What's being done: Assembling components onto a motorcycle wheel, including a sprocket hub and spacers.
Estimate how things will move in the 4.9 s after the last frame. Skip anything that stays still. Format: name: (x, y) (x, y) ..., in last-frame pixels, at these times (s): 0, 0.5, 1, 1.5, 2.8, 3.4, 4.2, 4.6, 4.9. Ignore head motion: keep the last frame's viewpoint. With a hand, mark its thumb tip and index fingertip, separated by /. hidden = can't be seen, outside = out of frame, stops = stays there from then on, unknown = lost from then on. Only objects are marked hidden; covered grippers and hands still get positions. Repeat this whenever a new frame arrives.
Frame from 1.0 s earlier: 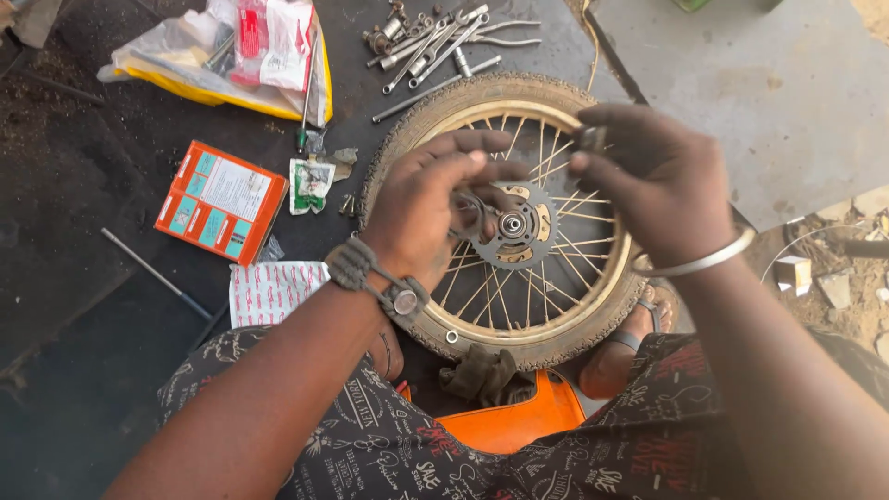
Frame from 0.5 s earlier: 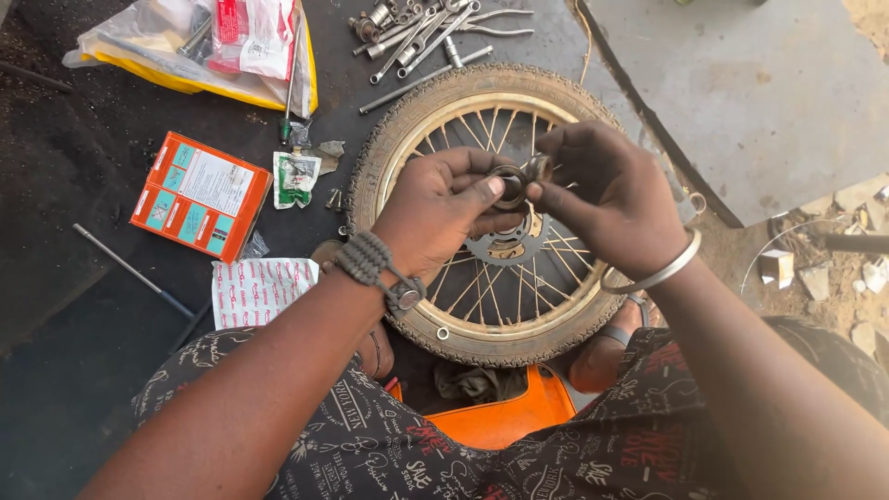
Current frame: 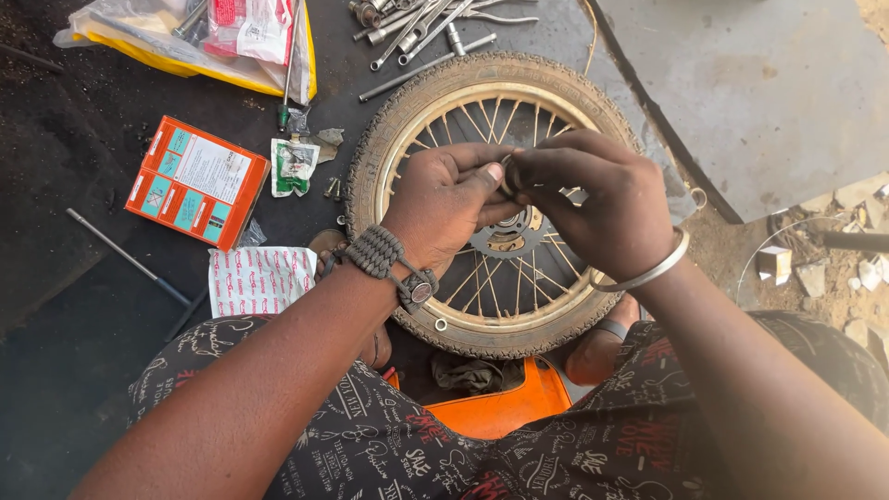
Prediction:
metal spacer bushing: (511, 174) (522, 168) (532, 165) (527, 154) hidden hidden hidden hidden hidden
dark round seal ring: (504, 178) (517, 171) (528, 166) (522, 157) hidden hidden hidden hidden hidden
left hand: (496, 167)/(516, 158) (519, 190)/(526, 151) (528, 185)/(534, 140) (520, 167)/(528, 134) (505, 193)/(489, 176) (506, 205)/(485, 181) (499, 212)/(481, 191) (484, 257)/(471, 214) (463, 251)/(458, 217)
right hand: (523, 186)/(518, 158) (532, 191)/(531, 132) (547, 184)/(559, 166) (543, 169)/(540, 145) (525, 207)/(527, 189) (540, 218)/(548, 203) (475, 203)/(496, 193) (434, 196)/(460, 192) (486, 206)/(510, 206)

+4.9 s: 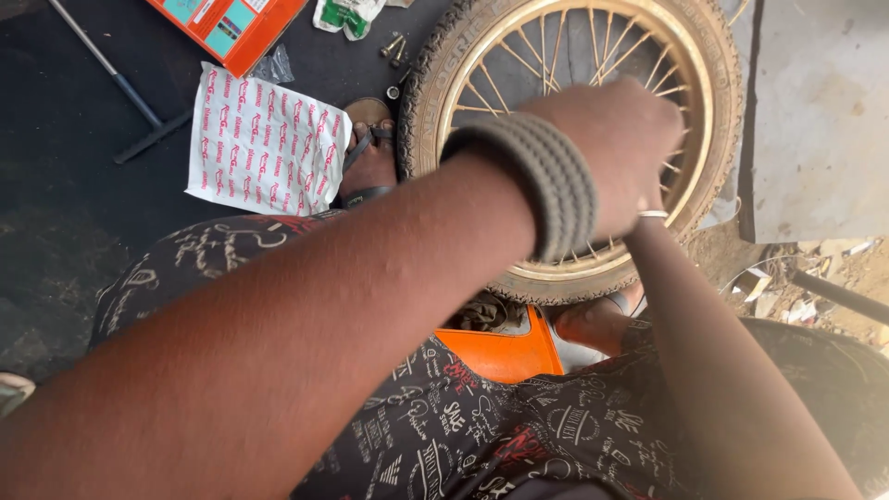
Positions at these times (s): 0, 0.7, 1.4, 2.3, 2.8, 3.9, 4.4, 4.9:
left hand: (624, 213)/(625, 162) (559, 162)/(522, 114) (559, 176)/(525, 140) (562, 174)/(528, 141) (560, 161)/(540, 96) (592, 167)/(578, 145) (581, 167)/(586, 141) (576, 162)/(576, 143)
right hand: (595, 144)/(617, 152) (590, 173)/(629, 156) (581, 170)/(595, 168) (573, 180)/(607, 160) (594, 171)/(634, 129) (599, 170)/(601, 153) (636, 179)/(650, 170) (603, 163)/(613, 149)

